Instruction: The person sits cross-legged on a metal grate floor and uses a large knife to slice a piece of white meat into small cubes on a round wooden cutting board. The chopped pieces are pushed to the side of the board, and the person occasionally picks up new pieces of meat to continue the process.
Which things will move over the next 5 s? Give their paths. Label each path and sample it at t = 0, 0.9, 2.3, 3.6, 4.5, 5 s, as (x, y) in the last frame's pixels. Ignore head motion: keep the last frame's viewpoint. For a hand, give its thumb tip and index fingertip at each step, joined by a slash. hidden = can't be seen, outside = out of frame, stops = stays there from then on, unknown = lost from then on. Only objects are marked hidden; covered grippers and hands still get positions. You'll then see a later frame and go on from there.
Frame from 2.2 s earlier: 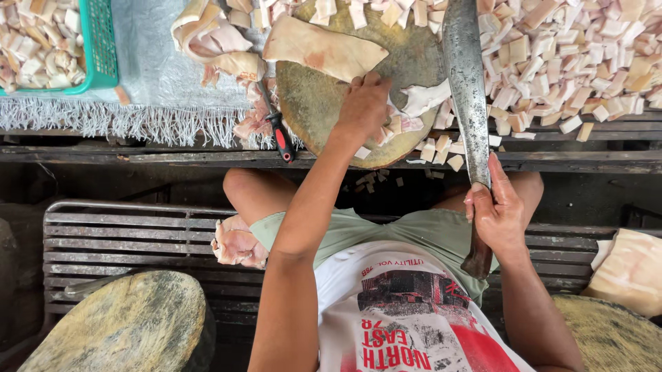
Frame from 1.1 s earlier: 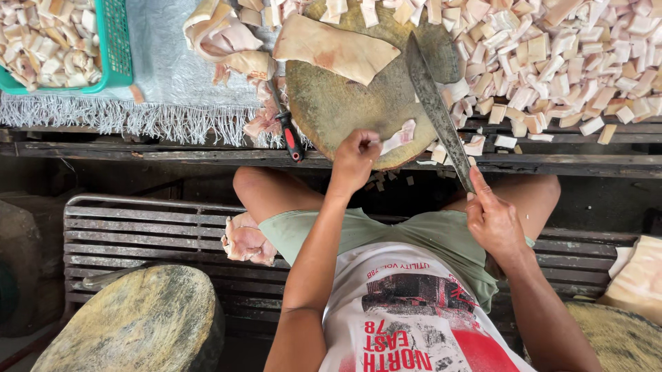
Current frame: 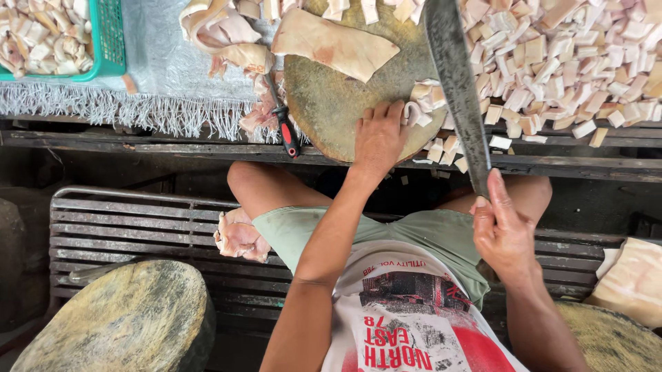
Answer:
large machete knife: (463, 109) (413, 144) (455, 122) (451, 120) (400, 142) (385, 138)
narrow white meat strip: (411, 114) (381, 136) hidden hidden hidden hidden
tapered white meat piece: (444, 90) (444, 90) (426, 59) (391, 140) (371, 151) (366, 146)
left hand: (406, 129)/(395, 103) (374, 139)/(367, 140) (409, 68)/(405, 55) (373, 162)/(364, 134) (359, 161)/(350, 146) (360, 158)/(352, 146)
right hand: (482, 203)/(495, 169) (457, 216)/(454, 186) (467, 194)/(479, 160) (470, 198)/(478, 165) (446, 213)/(443, 182) (438, 210)/(437, 181)

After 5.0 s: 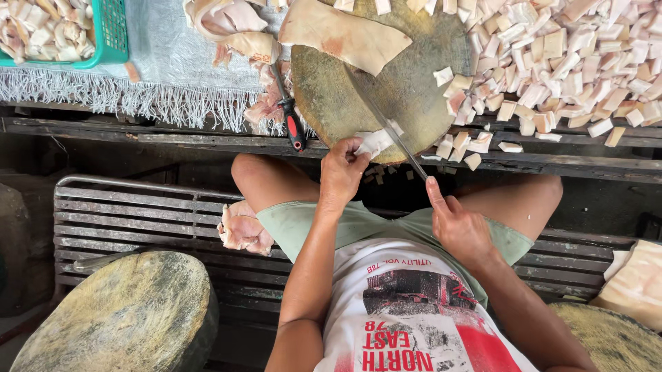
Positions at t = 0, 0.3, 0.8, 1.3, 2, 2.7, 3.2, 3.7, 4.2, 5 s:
large machete knife: (393, 134) (453, 106) (426, 106) (402, 126) (385, 148) (408, 131) (439, 111) (480, 91) (524, 79) (412, 111)
long slab of pork skin: (343, 36) (343, 36) (343, 36) (343, 36) (343, 36) (343, 36) (343, 36) (347, 42) (450, 16) (407, 118)
left hand: (367, 154)/(359, 142) (371, 153)/(362, 141) (376, 152)/(364, 143) (377, 150)/(367, 143) (371, 162)/(364, 144) (376, 159)/(371, 144) (338, 79)/(312, 62) (313, 19)/(297, 24) (447, 17)/(450, 10) (367, 150)/(352, 125)
right hand: (445, 209)/(445, 180) (469, 208)/(479, 178) (460, 210)/(468, 184) (443, 210)/(444, 177) (436, 218)/(432, 187) (446, 215)/(446, 182) (472, 195)/(474, 164) (489, 171)/(503, 140) (507, 166)/(532, 131) (448, 189)/(449, 158)

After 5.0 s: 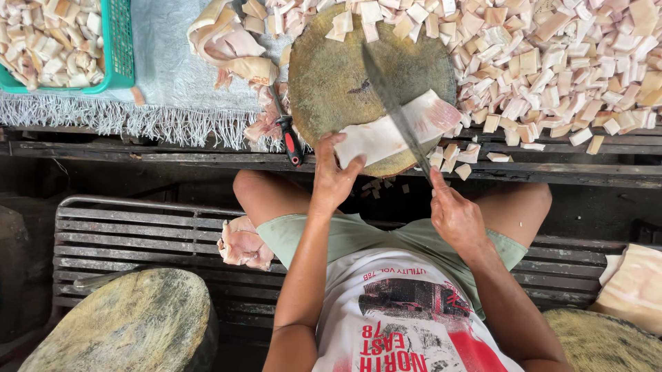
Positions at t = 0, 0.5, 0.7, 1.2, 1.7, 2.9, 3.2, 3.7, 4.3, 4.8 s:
large machete knife: (401, 124) (561, 110) (398, 133) (429, 128) (364, 132) (412, 110) (407, 122) (388, 141) (402, 128) (393, 121)
long slab of pork skin: (396, 130) (395, 126) (390, 133) (377, 140) (364, 137) (372, 151) (373, 163) (370, 162) (371, 158) (376, 146)
left hand: (360, 161)/(344, 138) (359, 155)/(322, 126) (356, 156)/(320, 126) (364, 134)/(358, 86) (334, 130)/(330, 127) (367, 149)/(355, 128) (362, 183)/(346, 160) (364, 179)/(351, 164) (370, 172)/(360, 155) (370, 168)/(361, 154)
right hand: (437, 198)/(437, 167) (478, 198)/(501, 176) (441, 212)/(439, 178) (456, 198)/(457, 166) (421, 201)/(409, 172) (442, 184)/(444, 153) (444, 204)/(446, 171) (434, 216)/(430, 185) (442, 210)/(444, 179) (439, 210)/(436, 178)

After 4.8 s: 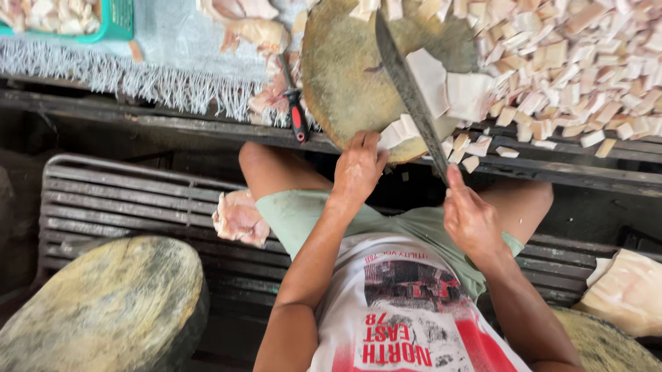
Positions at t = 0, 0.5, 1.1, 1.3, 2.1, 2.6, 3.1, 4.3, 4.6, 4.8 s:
large machete knife: (416, 109) (403, 128) (495, 110) (454, 127) (479, 88) (462, 103) (449, 109) (530, 104) (412, 126) (496, 106)
flat white meat strip: (428, 82) (428, 82) (436, 92) (400, 71) (409, 135) (403, 138) (400, 138) (399, 143) (404, 141) hidden
left hand: (386, 156)/(377, 140) (387, 155)/(379, 147) (429, 82)/(425, 61) (395, 77)/(389, 62) (389, 157)/(382, 127) (390, 154)/(383, 133) (395, 155)/(389, 143) (405, 163)/(386, 144) (390, 148)/(382, 132) (425, 100)/(428, 83)
right hand: (453, 203)/(455, 171) (441, 210)/(442, 179) (483, 199)/(504, 168) (466, 215)/(480, 182) (493, 193)/(507, 163) (487, 204)/(497, 175) (479, 208)/(488, 179) (472, 208)/(481, 184) (455, 209)/(458, 176) (492, 195)/(512, 161)

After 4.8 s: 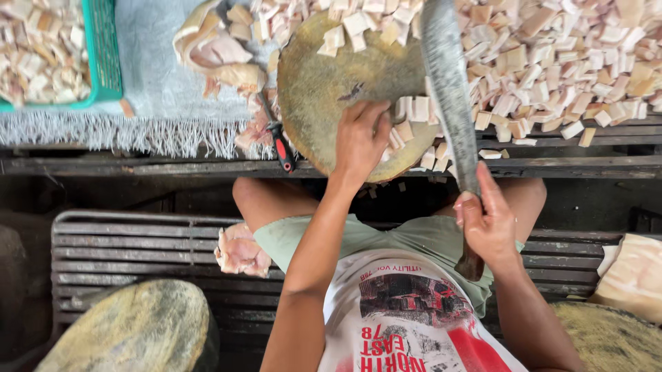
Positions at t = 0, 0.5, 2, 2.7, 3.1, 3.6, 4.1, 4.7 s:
large machete knife: (455, 114) (530, 108) (417, 118) (402, 103) (380, 135) (427, 101) (390, 124) (387, 133)
pinkish square meat piece: (448, 106) (480, 100) (376, 129) (356, 144) (357, 152) (378, 156) (355, 166) (353, 170)
left hand: (386, 117)/(386, 101) (448, 84)/(446, 77) (368, 127)/(360, 105) (345, 140)/(342, 126) (348, 139)/(336, 116) (376, 132)/(373, 105) (349, 184)/(338, 160) (355, 184)/(346, 164)
right hand: (466, 198)/(479, 164) (511, 182)/(535, 153) (452, 196)/(455, 165) (449, 199)/(453, 171) (423, 206)/(420, 172) (445, 170)/(451, 138) (434, 206)/(435, 175) (436, 211)/(432, 179)

